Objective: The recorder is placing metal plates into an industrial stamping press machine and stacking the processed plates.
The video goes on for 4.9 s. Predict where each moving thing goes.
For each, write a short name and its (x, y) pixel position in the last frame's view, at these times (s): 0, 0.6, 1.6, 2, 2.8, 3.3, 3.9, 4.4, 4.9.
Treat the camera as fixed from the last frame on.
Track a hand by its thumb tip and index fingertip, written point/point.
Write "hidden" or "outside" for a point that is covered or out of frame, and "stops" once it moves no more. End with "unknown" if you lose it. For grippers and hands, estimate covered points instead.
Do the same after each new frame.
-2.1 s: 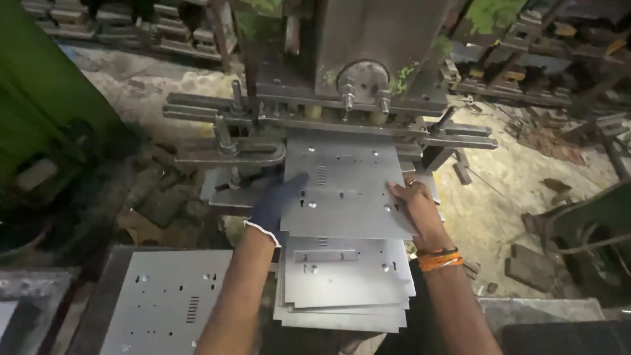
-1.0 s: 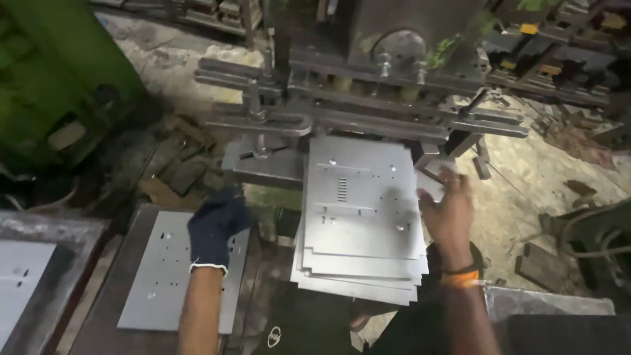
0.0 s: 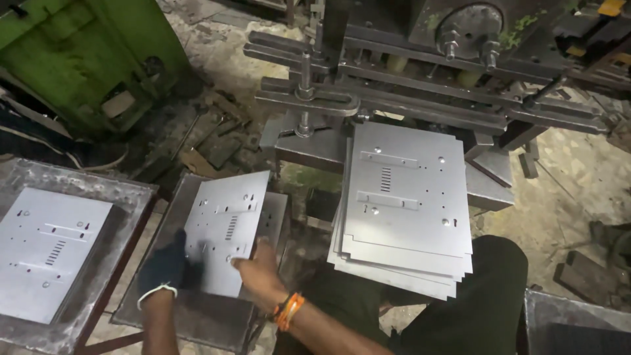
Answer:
perforated metal plate: (223, 233) (421, 160) (418, 149) (423, 182) (429, 149) (423, 145) (419, 155) (411, 224) (411, 224)
perforated metal plate: (274, 215) (274, 215) (274, 215) (274, 215) (274, 215) (274, 215) (274, 215) (236, 239) (229, 236)
left hand: (180, 255)/(181, 235) (383, 174)/(380, 153) (374, 136)/(379, 129) (395, 168)/(406, 153) (395, 144)/(399, 138) (354, 131)/(358, 130) (296, 171)/(304, 163) (206, 210)/(195, 209) (192, 227)/(185, 250)
right hand: (231, 262)/(235, 246) (476, 182)/(470, 181) (466, 158)/(465, 149) (459, 181)/(461, 166) (483, 161)/(476, 165) (476, 151)/(470, 144) (481, 164)/(471, 166) (283, 253)/(286, 228) (235, 271)/(238, 259)

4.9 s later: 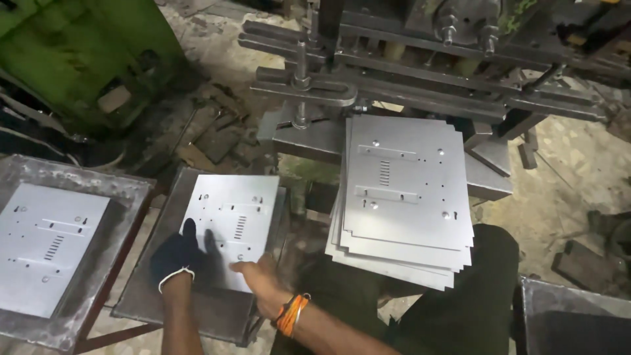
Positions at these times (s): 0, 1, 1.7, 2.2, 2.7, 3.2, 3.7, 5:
perforated metal plate: (227, 231) (440, 135) (423, 135) (414, 167) (432, 165) (427, 131) (418, 136) (409, 176)
perforated metal plate: hidden (248, 219) (248, 219) (248, 219) (248, 219) (248, 219) (248, 219) (234, 237)
left hand: (191, 223)/(185, 245) (386, 129)/(388, 125) (369, 121)/(371, 120) (345, 124)/(386, 125) (390, 175)/(401, 164) (379, 121)/(384, 120) (330, 132)/(339, 125) (204, 228)/(181, 251)
right hand: (234, 266)/(237, 254) (486, 153)/(477, 146) (470, 145)/(462, 140) (450, 158)/(456, 131) (466, 158)/(499, 133) (475, 143)/(472, 146) (471, 147)/(469, 151) (243, 278)/(257, 261)

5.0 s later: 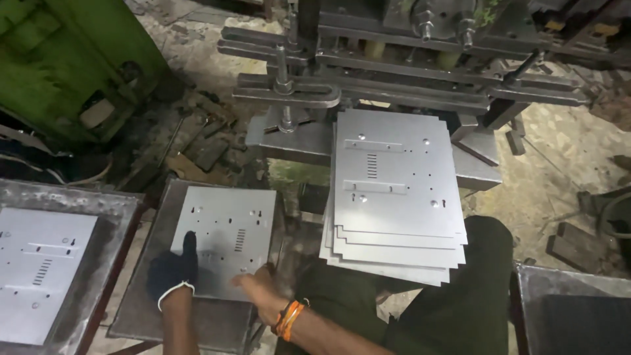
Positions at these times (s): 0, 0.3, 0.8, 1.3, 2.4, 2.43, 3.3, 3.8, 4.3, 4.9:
perforated metal plate: (223, 242) (218, 239) (211, 226) (373, 199) (411, 139) (411, 139) (425, 160) (407, 133) (399, 132) (395, 173)
left hand: (192, 235)/(170, 260) (192, 230)/(172, 254) (195, 247)/(189, 256) (315, 215)/(312, 183) (357, 134)/(356, 120) (356, 135)/(358, 124) (383, 160)/(393, 147) (355, 112)/(361, 112) (311, 125)/(320, 126) (256, 153)/(263, 151)
right hand: (235, 282)/(249, 265) (230, 276)/(240, 253) (226, 258)/(235, 241) (415, 219)/(418, 193) (442, 126)/(451, 133) (440, 127)/(451, 132) (464, 152)/(482, 134) (452, 129)/(453, 141) (448, 130)/(448, 144) (435, 130)/(440, 122)

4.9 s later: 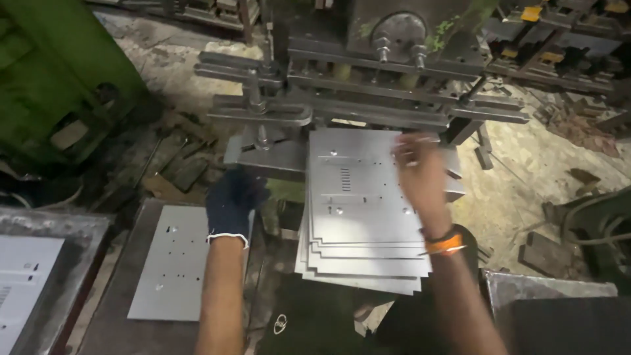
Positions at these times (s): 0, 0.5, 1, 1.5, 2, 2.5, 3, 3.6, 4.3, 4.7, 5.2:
perforated metal plate: (182, 262) (188, 269) (194, 247) (331, 210) (369, 153) (365, 156) (362, 225) (371, 152) (365, 156) (368, 166) (363, 201)
left hand: (232, 174)/(239, 172) (156, 238)/(135, 252) (163, 241)/(156, 265) (281, 213)/(282, 186) (327, 139)/(328, 135) (324, 140)/(323, 130) (325, 178)/(343, 168) (332, 155)/(337, 145) (306, 141)/(309, 141) (316, 164)/(315, 151) (328, 181)/(309, 170)
right hand: (397, 149)/(400, 142) (215, 292)/(215, 286) (214, 272)/(217, 260) (371, 232)/(370, 215) (415, 152)/(411, 155) (409, 152)/(409, 151) (361, 182)/(360, 135) (420, 160)/(419, 160) (410, 157)/(411, 162) (413, 168)/(410, 160) (411, 198)/(423, 195)

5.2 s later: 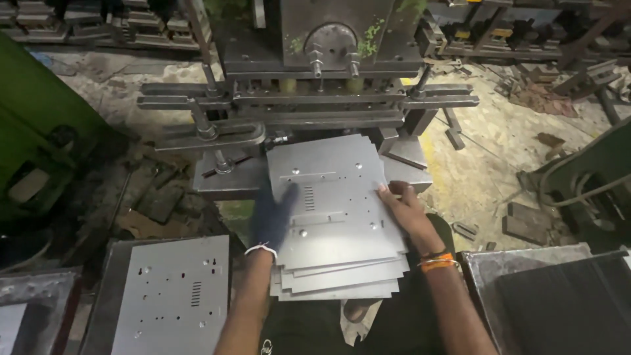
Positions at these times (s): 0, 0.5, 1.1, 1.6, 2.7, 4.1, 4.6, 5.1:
bundle of notched metal plates: hidden (341, 219) (357, 241) (360, 246) (377, 193) (340, 204) (351, 198) (558, 298)
left hand: (294, 189)/(274, 180) (317, 211)/(274, 180) (340, 218)/(311, 174) (329, 194)/(315, 187) (336, 152)/(311, 148) (252, 212)/(249, 198) (282, 169)/(266, 159) (481, 263)/(484, 233)
right hand: (381, 190)/(394, 183) (394, 210)/(384, 214) (403, 234)/(396, 228) (403, 247)/(406, 238) (426, 199)/(431, 188) (389, 217)/(402, 198) (401, 199)/(407, 197) (613, 269)/(600, 283)

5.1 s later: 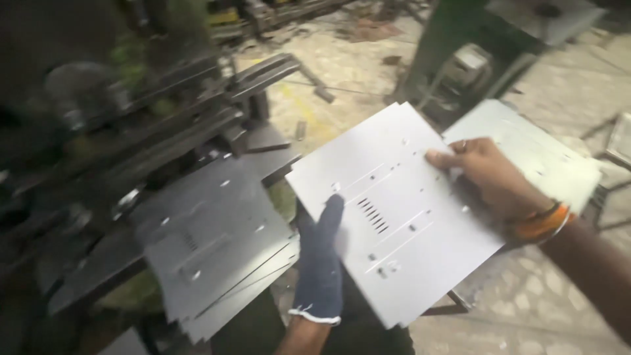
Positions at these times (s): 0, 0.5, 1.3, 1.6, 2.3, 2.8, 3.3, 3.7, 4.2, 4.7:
bundle of notched metal plates: (396, 212) (506, 166) (512, 163) (507, 163) (509, 162) (516, 152) stops
bundle of notched metal plates: (212, 242) (212, 242) (212, 242) (212, 242) (212, 242) (212, 242) (215, 236) (212, 242) (223, 245) (166, 155)
left hand: (341, 215)/(335, 186) (472, 200)/(428, 193) (553, 171)/(550, 164) (543, 170)/(542, 166) (542, 161)/(541, 157) (414, 186)/(419, 187) (171, 255)/(156, 254) (157, 255)/(152, 254) (161, 237)/(166, 253) (96, 190)/(69, 184)
right hand: (432, 156)/(433, 171) (515, 134)/(540, 121) (515, 131)/(528, 134) (512, 129)/(526, 141) (509, 130)/(523, 141) (484, 130)/(497, 114) (274, 217)/(281, 207) (255, 204)/(257, 206) (261, 218)/(264, 216) (227, 151)/(228, 126)

